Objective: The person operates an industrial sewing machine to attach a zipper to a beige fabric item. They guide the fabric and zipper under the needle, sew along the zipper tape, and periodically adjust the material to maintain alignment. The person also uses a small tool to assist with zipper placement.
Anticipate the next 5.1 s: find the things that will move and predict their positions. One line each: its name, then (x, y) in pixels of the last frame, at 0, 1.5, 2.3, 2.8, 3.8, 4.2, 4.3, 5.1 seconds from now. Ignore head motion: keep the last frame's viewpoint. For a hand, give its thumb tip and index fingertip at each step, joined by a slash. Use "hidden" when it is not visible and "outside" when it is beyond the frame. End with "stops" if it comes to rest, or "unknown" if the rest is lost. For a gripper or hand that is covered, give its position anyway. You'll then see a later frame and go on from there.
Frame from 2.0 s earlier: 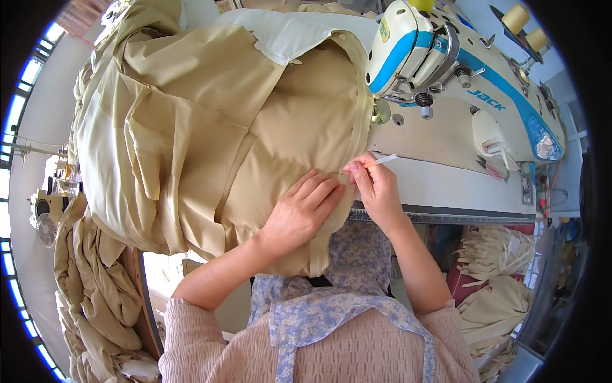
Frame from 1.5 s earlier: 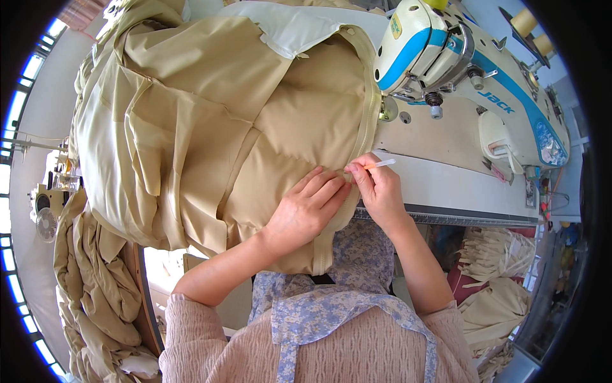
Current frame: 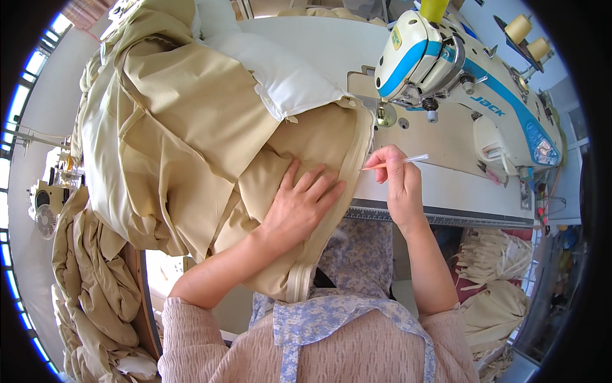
beige padded jacket: (220, 153) (219, 141) (227, 124) (232, 121) (224, 122) (229, 121) (227, 122) (224, 125)
thin marking pen: (395, 163) hidden (335, 236) (336, 234) (333, 236) (335, 238) (335, 239) (333, 249)
beige zipper: (344, 191) (340, 197) (346, 183) (352, 181) (355, 182) (356, 184) (354, 184) (351, 181)
left hand: (318, 205)/(341, 183) (293, 101)/(282, 109) (333, 134)/(330, 124) (339, 130)/(356, 104) (338, 144)/(339, 131) (343, 145)/(345, 131) (341, 146)/(345, 132) (345, 113)/(346, 108)
right hand: (384, 150)/(367, 158) (345, 189)/(339, 178) (338, 218)/(331, 208) (338, 218)/(329, 209) (333, 218)/(329, 210) (334, 219)/(329, 211) (334, 220)/(329, 211) (333, 228)/(326, 220)

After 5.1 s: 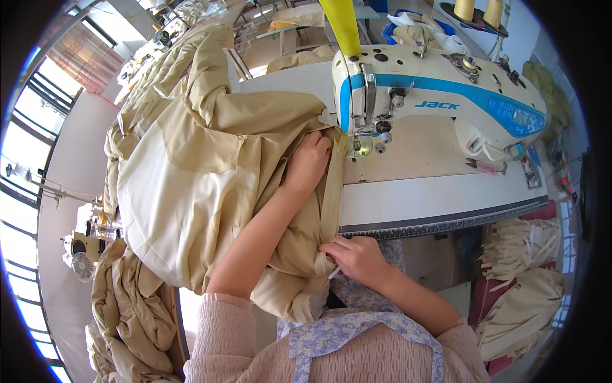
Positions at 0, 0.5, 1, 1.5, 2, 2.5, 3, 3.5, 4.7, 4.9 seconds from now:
beige padded jacket: (229, 182) (230, 182) (235, 183) (237, 186) (238, 186) (237, 175) (236, 172) (229, 175) (167, 237) (176, 239)
thin marking pen: (335, 272) (370, 232) (364, 159) (358, 158) (361, 158) (491, 179) hidden hidden hidden hidden
beige zipper: (330, 211) (329, 215) (328, 204) (328, 201) (328, 203) (337, 203) (337, 203) (337, 203) (194, 326) (219, 329)
left hand: (329, 153)/(328, 148) (332, 200)/(332, 178) (334, 204)/(338, 177) (335, 206)/(339, 179) (335, 206)/(338, 181) (321, 154)/(326, 138) (334, 154)/(337, 138) (329, 149)/(329, 143) (196, 285)/(200, 279) (211, 279)/(218, 275)
right hand: (332, 254)/(324, 248) (352, 219)/(347, 221) (345, 160)/(343, 164) (339, 160)/(341, 166) (343, 162)/(343, 166) (495, 175)/(486, 177) (512, 166)/(508, 172) (374, 179)/(369, 176) (189, 267)/(161, 222) (219, 286)/(224, 260)

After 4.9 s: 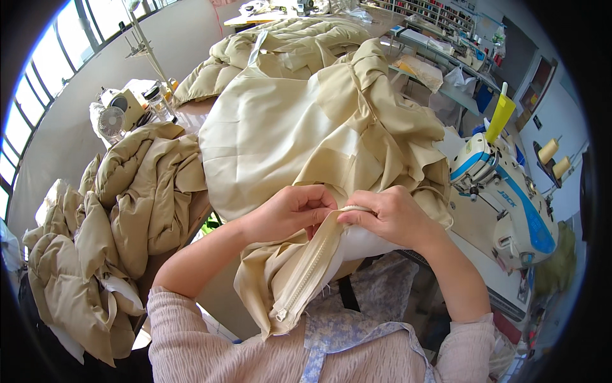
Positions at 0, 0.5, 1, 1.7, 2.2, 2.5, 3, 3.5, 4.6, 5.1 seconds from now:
beige padded jacket: (320, 158) (335, 153) (337, 154) (317, 149) (328, 170) (311, 133) (263, 143) (289, 146) (325, 150) (350, 140)
beige zipper: (314, 259) (354, 241) (363, 269) (399, 285) (411, 290) (387, 273) (338, 267) (407, 242) (405, 235) hidden
left hand: (324, 211)/(328, 213) (324, 209)/(332, 208) (361, 277)/(355, 274) (312, 207)/(317, 206) (272, 234)/(277, 229) (172, 116)/(177, 107) (170, 86)/(168, 84) (379, 168)/(377, 144) (343, 94)/(336, 91) (413, 67)/(412, 58)
right hand: (342, 219)/(347, 203) (357, 236)/(362, 215) (355, 232)/(366, 239) (325, 288)/(324, 282) (407, 135)/(411, 137) (432, 113)/(419, 112) (325, 266)/(312, 276) (387, 237)/(373, 238) (414, 178)/(415, 174) (373, 221)/(358, 219)

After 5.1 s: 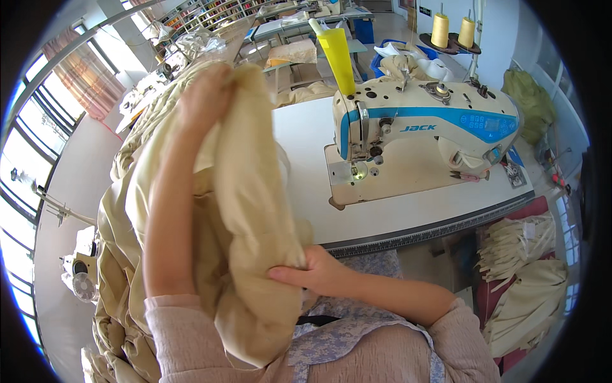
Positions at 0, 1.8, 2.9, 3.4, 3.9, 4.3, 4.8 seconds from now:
beige padded jacket: (215, 215) (247, 228) (250, 231) (254, 240) stops
beige zipper: hidden hidden (384, 278) (368, 264) (364, 267) (375, 273) (370, 277)
left hand: (234, 89)/(229, 79) (314, 230)/(311, 214) (325, 231)/(333, 211) (364, 253)/(366, 247) (361, 259)/(359, 258) (367, 254)/(367, 259) (368, 265)/(365, 266)
right hand: (274, 273)/(269, 272) (341, 300)/(335, 297) (371, 281)/(367, 286) (359, 270)/(362, 262) (355, 274)/(357, 269) (359, 288)/(359, 287) (361, 280)/(357, 274)

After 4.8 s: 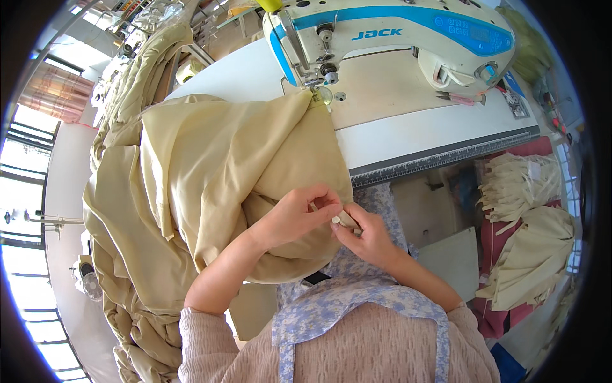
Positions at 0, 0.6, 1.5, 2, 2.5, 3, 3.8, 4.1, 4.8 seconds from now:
beige padded jacket: (220, 196) (220, 196) (221, 190) (224, 190) (223, 187) (222, 185) (225, 185) (225, 185) (218, 189)
beige zipper: (345, 220) (305, 184) (338, 175) (336, 180) (335, 180) (336, 180) (337, 183) (336, 183) (341, 178)
left hand: (338, 207)/(337, 208) (281, 104)/(281, 110) (321, 121)/(317, 121) (322, 122)/(317, 121) (324, 122)/(318, 120) (328, 148)/(327, 136) (329, 161)/(326, 136) stops
right hand: (336, 224)/(332, 218) (336, 274)/(326, 261) (344, 226)/(339, 228) (341, 226)/(343, 231) (339, 226)/(347, 232) (340, 231)/(346, 232) (341, 232)/(347, 236) stops

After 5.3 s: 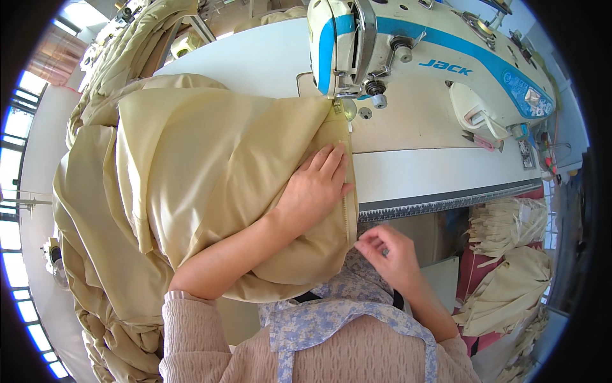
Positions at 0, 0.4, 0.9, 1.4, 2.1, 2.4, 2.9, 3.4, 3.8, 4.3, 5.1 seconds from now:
beige padded jacket: (201, 196) (195, 187) (199, 180) (203, 168) (207, 160) (203, 171) (202, 191) (202, 174) (203, 169) (211, 170) (214, 160)
beige zipper: (350, 182) (350, 169) (350, 168) (349, 165) (351, 168) (348, 169) (322, 197) (288, 164) (293, 160) (337, 176) (345, 177)
left hand: (345, 186)/(342, 157) (347, 189)/(345, 160) (345, 189)/(343, 159) (343, 160)/(337, 129) (343, 155)/(341, 125) (340, 149)/(340, 121) (328, 178)/(336, 155) (295, 132)/(297, 134) (305, 127)/(304, 123) (327, 171)/(341, 155) (332, 170)/(346, 154)
right hand: (356, 240)/(364, 235) (354, 110)/(360, 103) (346, 106)/(346, 94) (343, 92)/(345, 85) (368, 81)/(368, 85) (356, 244)/(359, 242) (348, 251)/(334, 240) (327, 220)/(328, 214) (325, 219)/(325, 216) (347, 211)/(345, 202) (344, 231)/(348, 220)

